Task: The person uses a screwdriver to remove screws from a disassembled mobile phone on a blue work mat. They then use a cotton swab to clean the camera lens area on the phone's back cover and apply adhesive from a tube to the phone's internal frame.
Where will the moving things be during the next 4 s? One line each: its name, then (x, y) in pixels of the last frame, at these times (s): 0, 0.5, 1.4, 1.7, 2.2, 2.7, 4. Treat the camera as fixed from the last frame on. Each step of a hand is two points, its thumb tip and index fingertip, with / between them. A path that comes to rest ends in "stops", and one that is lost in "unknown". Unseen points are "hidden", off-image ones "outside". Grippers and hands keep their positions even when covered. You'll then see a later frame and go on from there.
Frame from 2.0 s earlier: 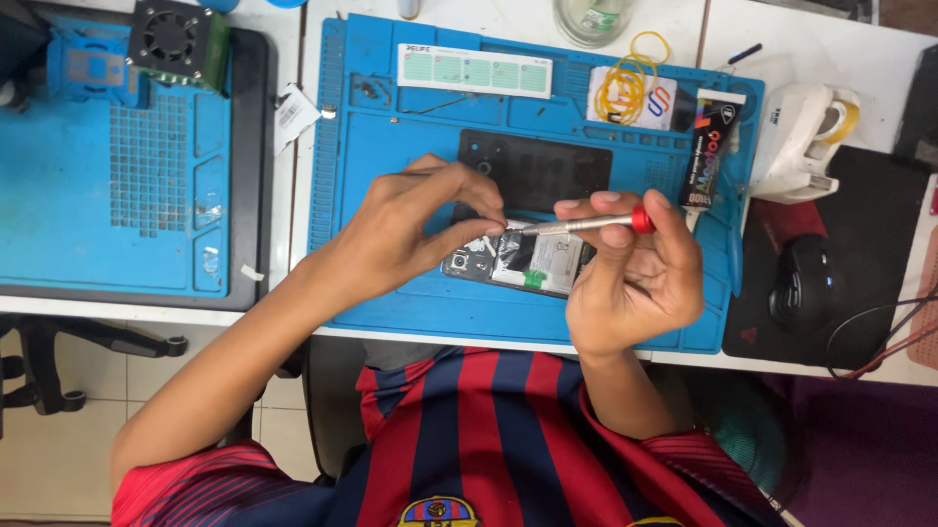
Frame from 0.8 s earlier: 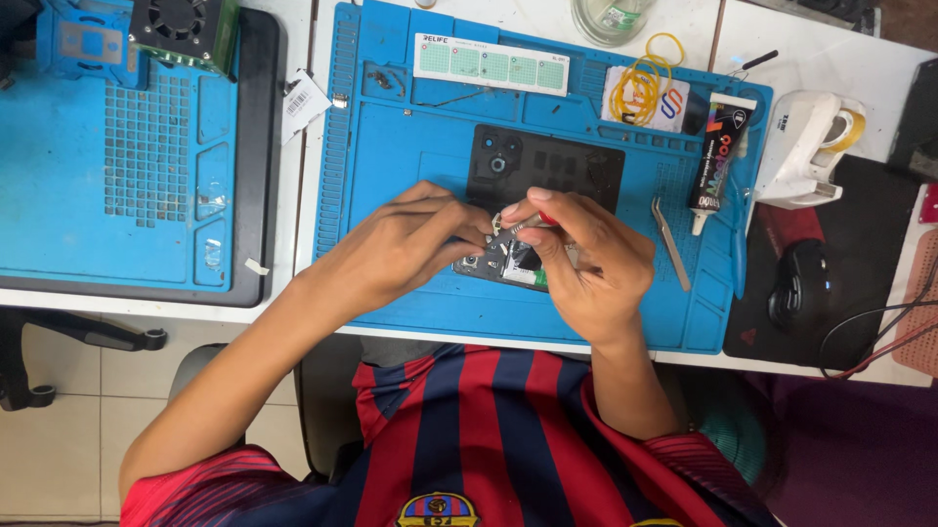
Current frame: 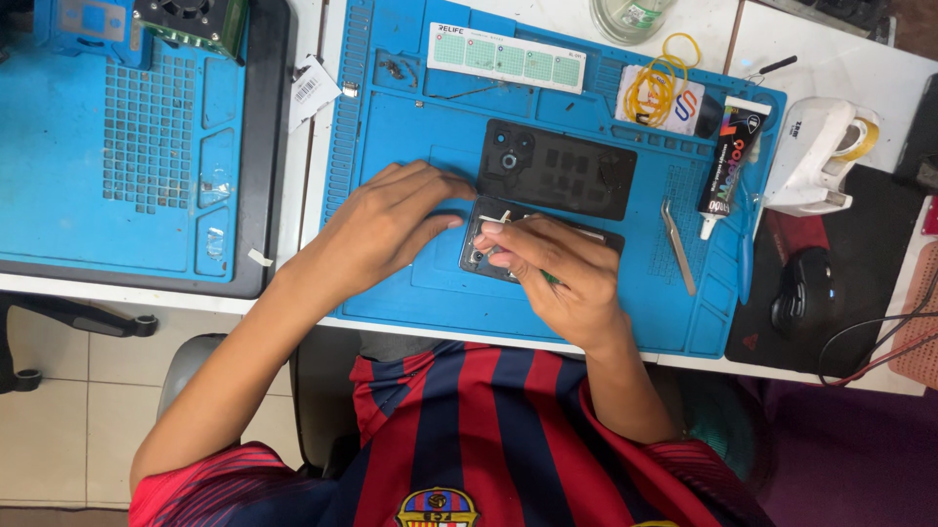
silver screwdriver with red cap: (488, 247) (484, 263) (484, 285) (478, 284) (738, 169) (647, 173) (676, 170)
left hand: (457, 227)/(465, 198) (460, 225)/(467, 202) (472, 256)/(489, 196) (453, 288)/(498, 193) (468, 309)/(497, 203) (504, 216)/(519, 144) (560, 136)/(562, 125)
right hand: (495, 247)/(492, 222) (475, 276)/(482, 245) (459, 303)/(468, 283) (472, 299)/(466, 290) (709, 177)/(696, 148) (595, 195)/(608, 158) (630, 181)/(635, 150)

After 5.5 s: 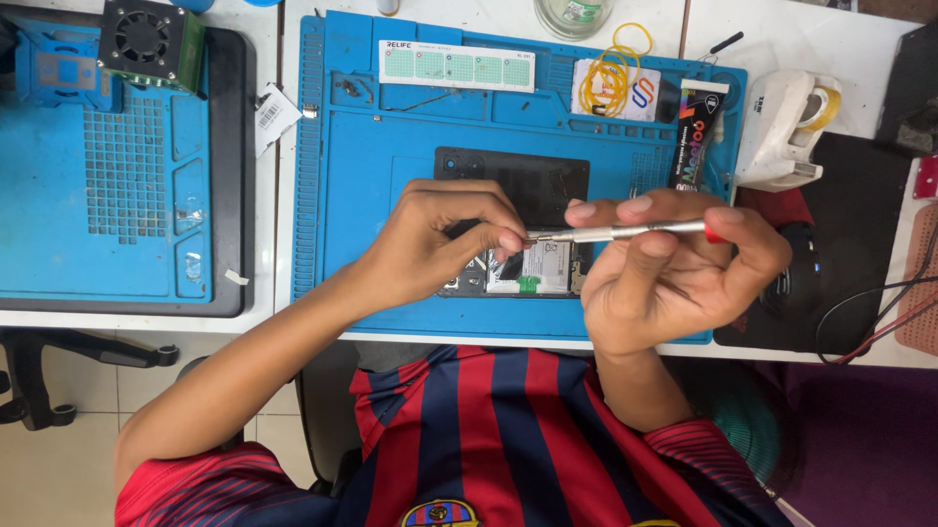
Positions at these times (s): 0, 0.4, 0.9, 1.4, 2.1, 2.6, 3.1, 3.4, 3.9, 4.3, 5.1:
silver screwdriver with red cap: (623, 231) (591, 220) (539, 218) (510, 231) (488, 234) (474, 252) (474, 241) (476, 251) (475, 249) (563, 247) (626, 221)
left hand: (516, 234)/(518, 238) (507, 230)/(510, 226) (461, 260)/(476, 240) (455, 251)/(466, 241) (455, 252)/(461, 243) (454, 255)/(460, 242) (463, 252)/(468, 235) (457, 261)/(465, 243) (461, 255)/(465, 233) (458, 255)/(472, 222) (452, 305)/(462, 223)
right hand: (657, 227)/(722, 208) (589, 221)/(650, 179) (536, 226)/(572, 173) (501, 240)/(524, 191) (483, 246)/(495, 209) (469, 272)/(469, 250) (482, 257)/(479, 239) (470, 271)/(476, 249) (472, 259)/(470, 245) (574, 245)/(608, 218) (607, 221)/(617, 185)

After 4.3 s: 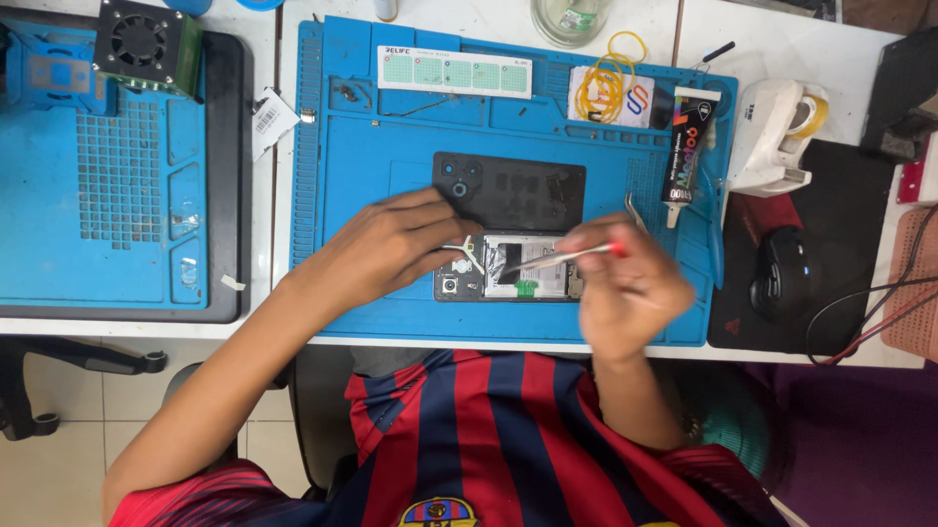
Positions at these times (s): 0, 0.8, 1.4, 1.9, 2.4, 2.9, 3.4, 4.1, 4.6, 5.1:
silver screwdriver with red cap: (566, 256) (625, 230) (622, 239) (621, 247) stops
black phone back cover: (509, 192) (509, 192) (509, 192) (506, 182) (497, 178) (400, 152) (486, 248) (530, 263) (536, 258) (542, 261)
small black SIM tray: (560, 186) (560, 186) (560, 186) (562, 176) (564, 166) (604, 188) stops
left hand: (460, 264)/(474, 231) (455, 314)/(464, 232) (464, 317)/(473, 212) (424, 224)/(450, 123) (417, 227)/(439, 98) (205, 132)/outside (405, 162)/(474, 111) (446, 172)/(550, 124) (463, 164)/(557, 122) (464, 176)/(589, 131)
right hand: (577, 254)/(611, 228) (607, 229)/(616, 194) (588, 237)/(599, 202) (559, 207)/(549, 160) (567, 180)/(567, 154) (599, 158)/(595, 114) (525, 270)/(521, 228) outside outside outside

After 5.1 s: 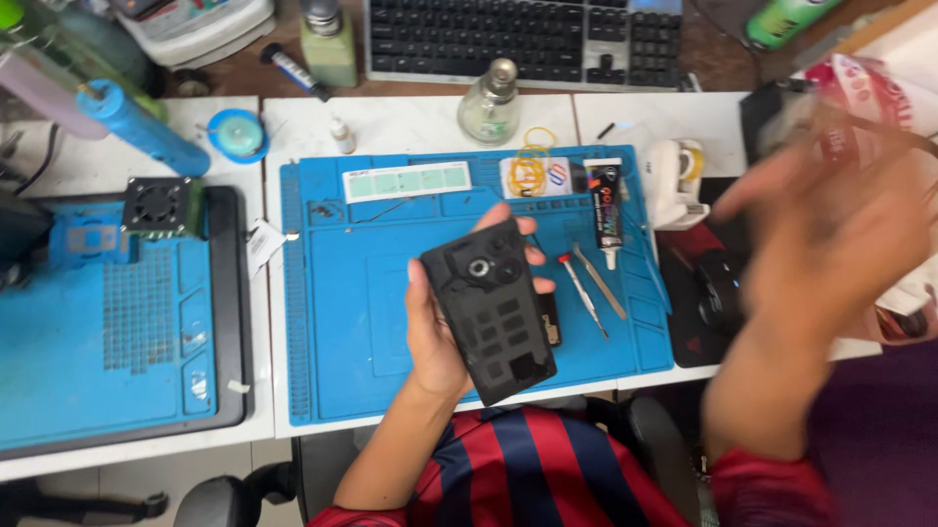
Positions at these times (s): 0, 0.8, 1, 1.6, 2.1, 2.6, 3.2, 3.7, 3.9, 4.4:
black phone back cover: (490, 312) (501, 340) (501, 338) (506, 334) stops
thin cotton swab: hidden (548, 301) (547, 294) (537, 280) stops
left hand: (409, 258)/(503, 206) (412, 291)/(511, 246) (418, 292)/(514, 247) (428, 288)/(517, 250) (424, 286)/(513, 244) (428, 292)/(511, 259) (427, 294)/(498, 287) stops
right hand: (766, 180)/(778, 180) (546, 280)/(558, 276) (542, 285)/(561, 275) (542, 273)/(557, 264) (547, 268)/(561, 262) (554, 272)/(563, 268) (536, 273)/(552, 263) (550, 270)/(560, 264) (540, 272)/(553, 264) (550, 271)/(560, 262)

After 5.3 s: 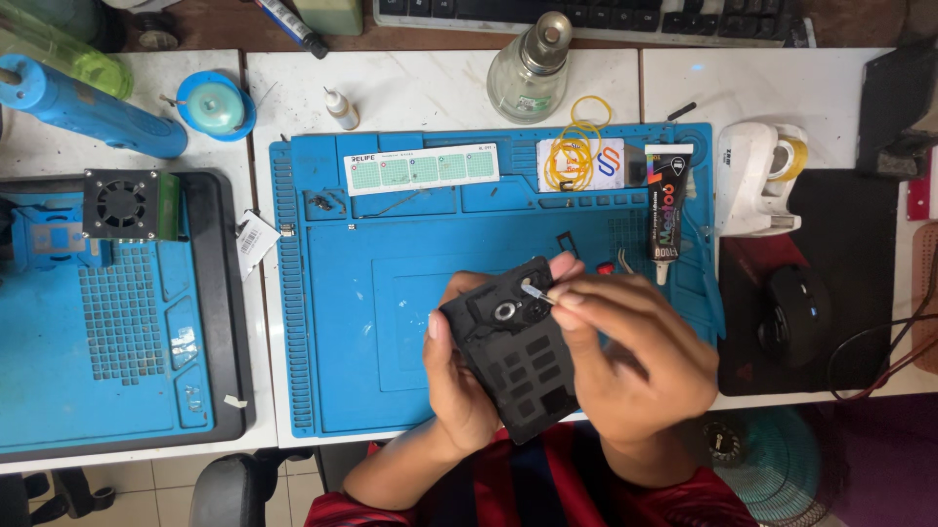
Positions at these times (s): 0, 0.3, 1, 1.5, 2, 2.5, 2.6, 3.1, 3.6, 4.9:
thin cotton swab: (557, 303) (562, 295) (565, 289) (564, 285) (561, 283) (576, 283) (563, 283) (574, 281) (556, 285) (560, 287)
left hand: (431, 308)/(515, 299) (432, 310)/(518, 298) (435, 302)/(518, 298) (433, 292)/(518, 283) (431, 285)/(520, 269) (428, 283)/(519, 265) (427, 283)/(516, 267) (428, 286)/(516, 274) (427, 291)/(514, 276) (430, 301)/(520, 290)
right hand: (561, 294)/(577, 286) (573, 287)/(587, 280) (573, 281)/(590, 274) (572, 278)/(589, 271) (570, 274)/(585, 265) (578, 271)/(587, 261) (569, 273)/(582, 261) (580, 271)/(584, 261) (562, 277)/(573, 266) (571, 278)/(581, 266)

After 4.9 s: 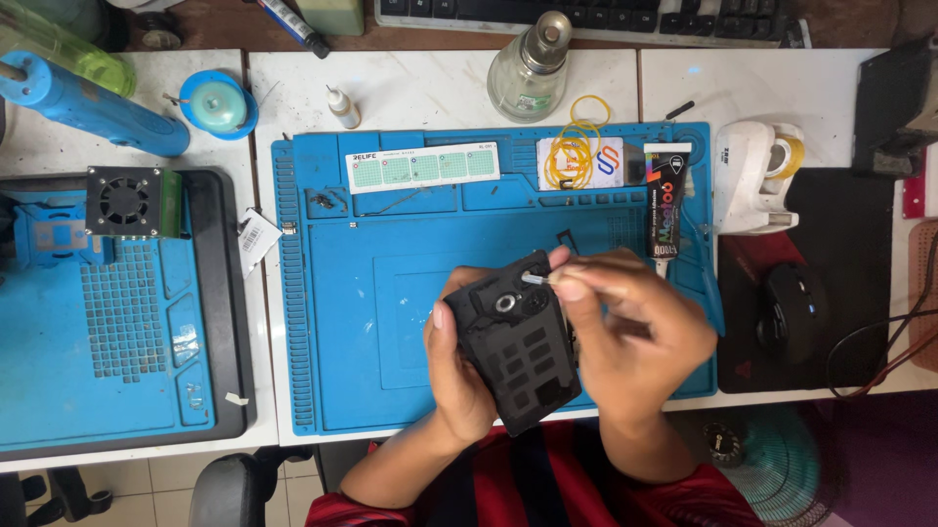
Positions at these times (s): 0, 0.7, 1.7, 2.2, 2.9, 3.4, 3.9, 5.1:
left hand: (431, 298)/(519, 288) (429, 286)/(517, 275) (429, 284)/(518, 269) (432, 281)/(523, 257) (429, 277)/(520, 261) (430, 287)/(521, 277) stops

